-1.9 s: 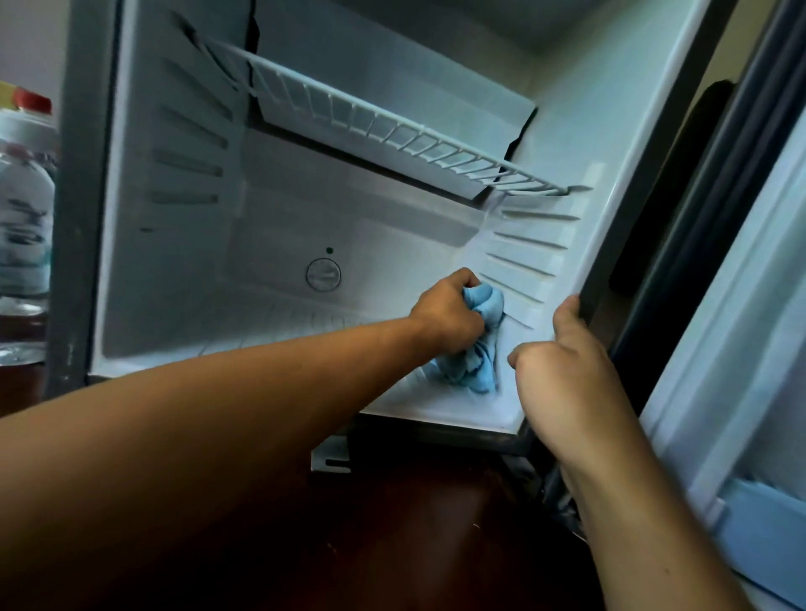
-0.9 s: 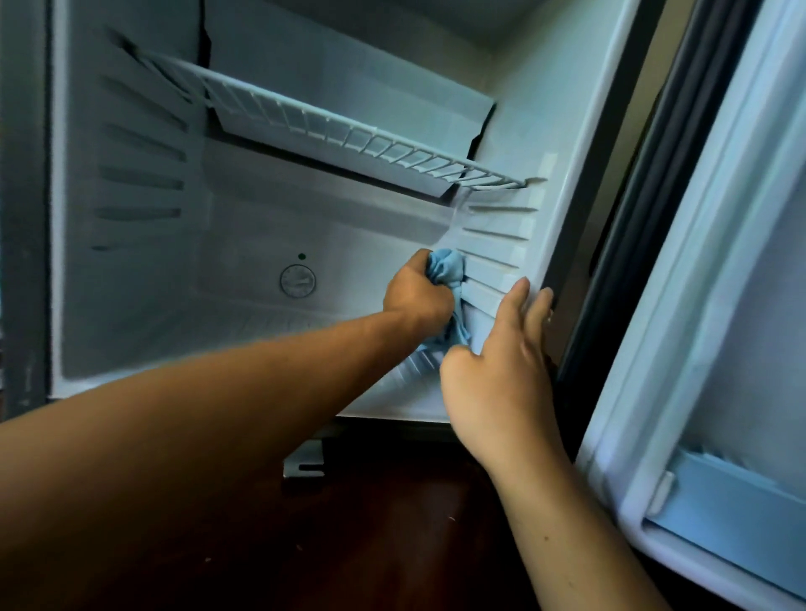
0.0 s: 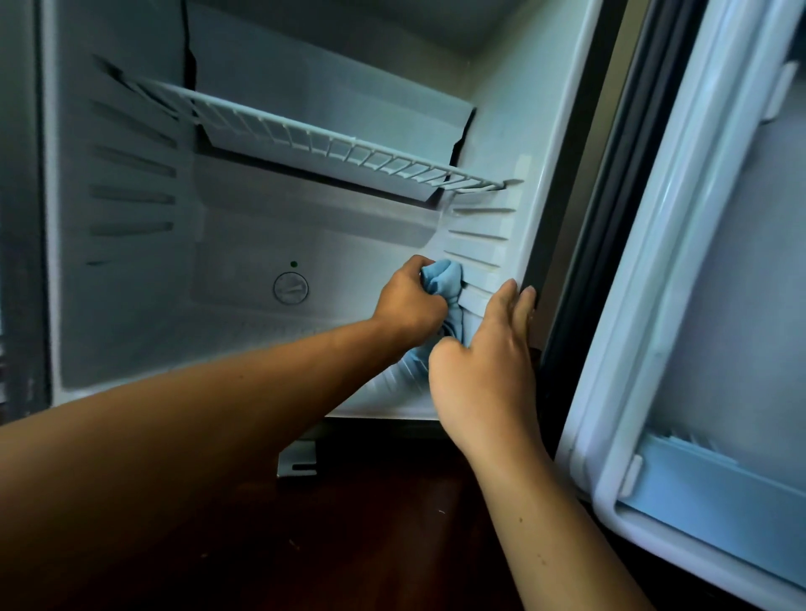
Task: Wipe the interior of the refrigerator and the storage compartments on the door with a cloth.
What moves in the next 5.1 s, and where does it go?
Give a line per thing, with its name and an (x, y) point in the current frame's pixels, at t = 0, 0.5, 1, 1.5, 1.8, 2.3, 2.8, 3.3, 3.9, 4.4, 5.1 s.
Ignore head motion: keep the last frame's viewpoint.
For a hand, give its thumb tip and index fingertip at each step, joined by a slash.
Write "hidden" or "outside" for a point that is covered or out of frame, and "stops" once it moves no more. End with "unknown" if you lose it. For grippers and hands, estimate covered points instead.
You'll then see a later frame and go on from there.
light blue cloth: (441, 309) (446, 315) (448, 319) (453, 321) (471, 314) (437, 305) (460, 308) (444, 286) (467, 287) (441, 298) (457, 279)
left hand: (434, 308)/(443, 276) (438, 312)/(449, 292) (442, 309)/(453, 289) (457, 299)/(454, 291) (460, 311)/(468, 299) (420, 299)/(439, 274) (451, 297)/(458, 285) (426, 281)/(440, 268) (448, 284)/(462, 272) (424, 288)/(440, 273) (443, 264)/(462, 242)

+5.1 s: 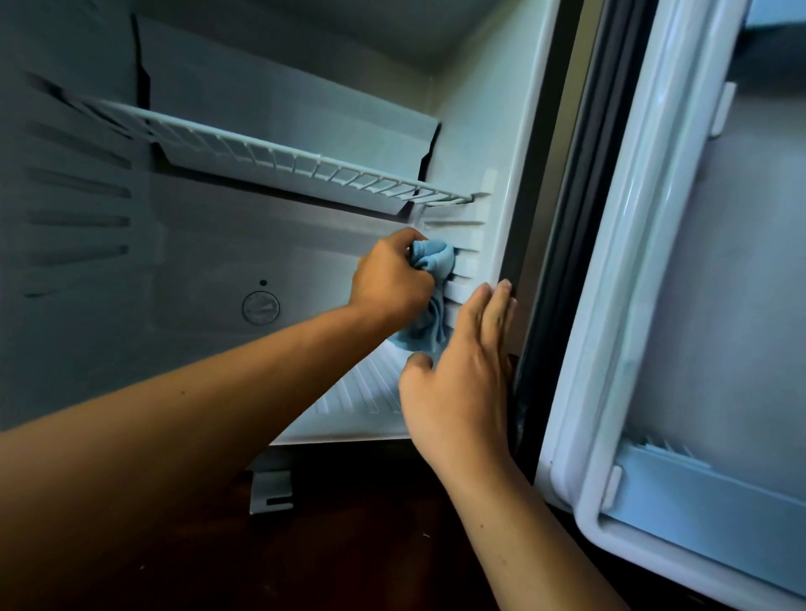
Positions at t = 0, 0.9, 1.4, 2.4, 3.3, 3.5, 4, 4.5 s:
light blue cloth: (431, 294) (444, 275) (410, 284) (407, 304) (415, 262) (428, 261) (436, 259) (445, 258)
left hand: (416, 279)/(433, 256) (432, 276)/(441, 256) (401, 269)/(415, 248) (400, 288)/(412, 264) (413, 233)/(420, 219) (422, 243)/(433, 230) (434, 235)/(441, 208) (451, 242)/(459, 214)

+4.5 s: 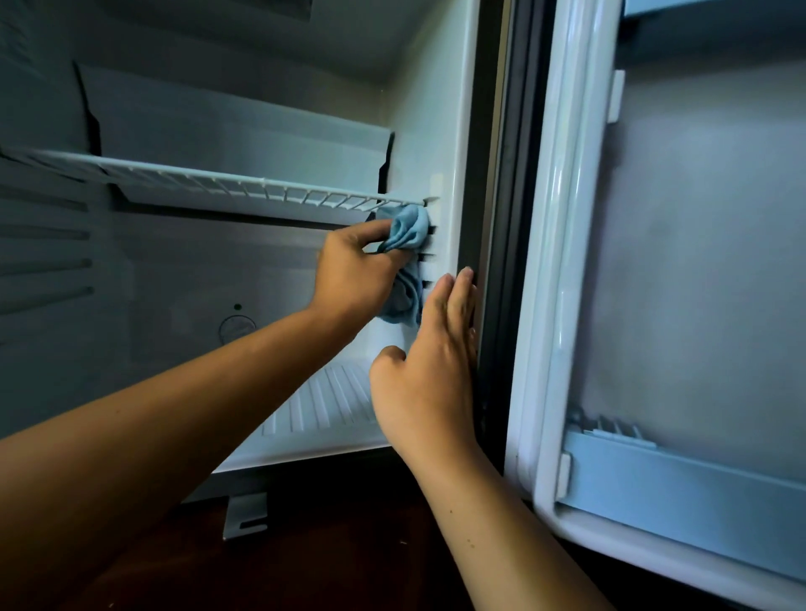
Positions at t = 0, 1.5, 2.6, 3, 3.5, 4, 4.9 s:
light blue cloth: (404, 265) (406, 292) (377, 320) (391, 335) (369, 358) (324, 379) (309, 429)
left hand: (408, 248)/(414, 220) (406, 289)/(415, 261) (377, 316)/(377, 293) (392, 346)/(398, 320) (363, 344)/(367, 333) (296, 351)/(287, 355) (315, 400)/(299, 371)
right hand: (395, 344)/(444, 265) (404, 345)/(448, 268) (405, 345)/(452, 270) (410, 354)/(450, 278) (400, 357)/(397, 291) (351, 365)/(362, 342) (353, 413)/(368, 376)

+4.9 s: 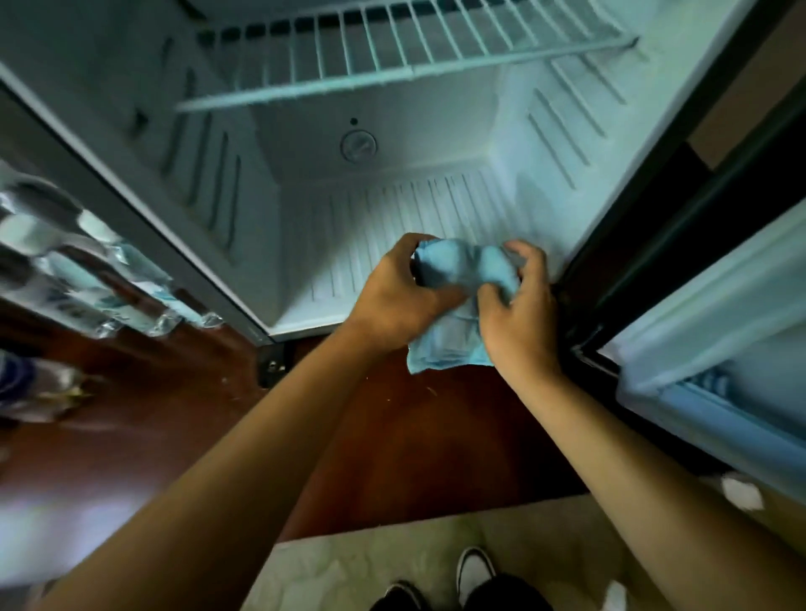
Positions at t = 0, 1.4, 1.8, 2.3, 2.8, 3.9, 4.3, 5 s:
light blue cloth: (458, 302) hidden hidden hidden outside outside hidden outside

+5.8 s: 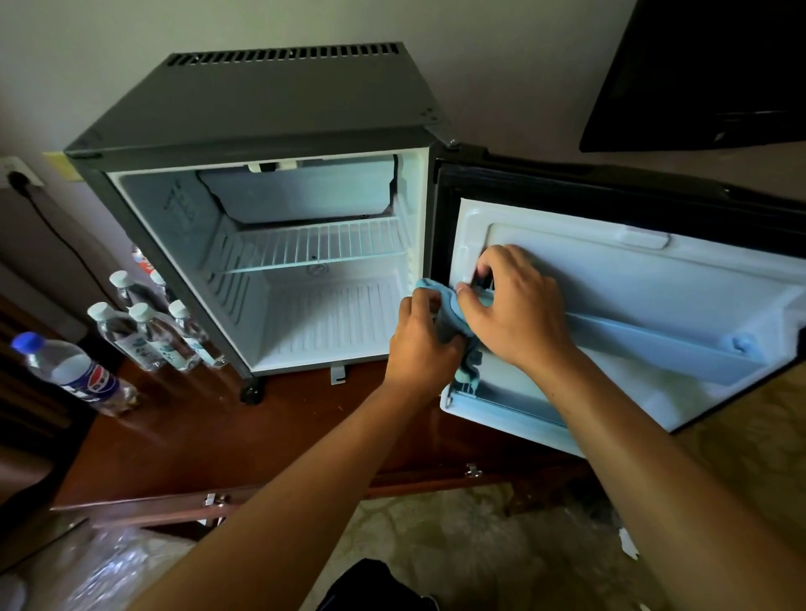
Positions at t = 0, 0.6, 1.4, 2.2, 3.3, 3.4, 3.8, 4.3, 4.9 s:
light blue cloth: (456, 328) (445, 358) (432, 346) (425, 324) (422, 320) (423, 321) (425, 341) (428, 339) (426, 354)
left hand: (467, 334)/(443, 301) (448, 362)/(440, 332) (431, 363)/(430, 325) (432, 336)/(423, 303) (428, 329)/(426, 300) (430, 331)/(424, 303) (433, 362)/(422, 329) (431, 350)/(424, 323) (434, 371)/(422, 339)
right hand: (464, 284)/(487, 281) (455, 290)/(475, 287) (439, 291)/(456, 288) (432, 291)/(450, 290) (433, 290)/(455, 289) (432, 289)/(455, 289) (431, 302)/(457, 288) stops

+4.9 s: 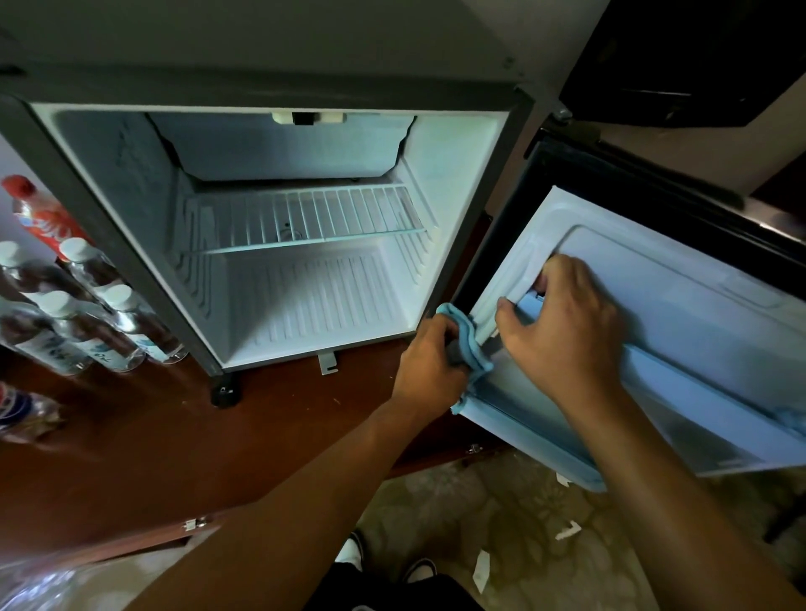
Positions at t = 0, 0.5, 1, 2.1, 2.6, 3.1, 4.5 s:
light blue cloth: (467, 350) (474, 346) (473, 342) (471, 352) (460, 372) (468, 362) (441, 385)
left hand: (474, 367)/(464, 335) (475, 358)/(468, 328) (476, 359)/(466, 328) (475, 363)/(464, 328) (472, 377)/(451, 345) (478, 366)/(460, 333) (455, 406)/(445, 368)

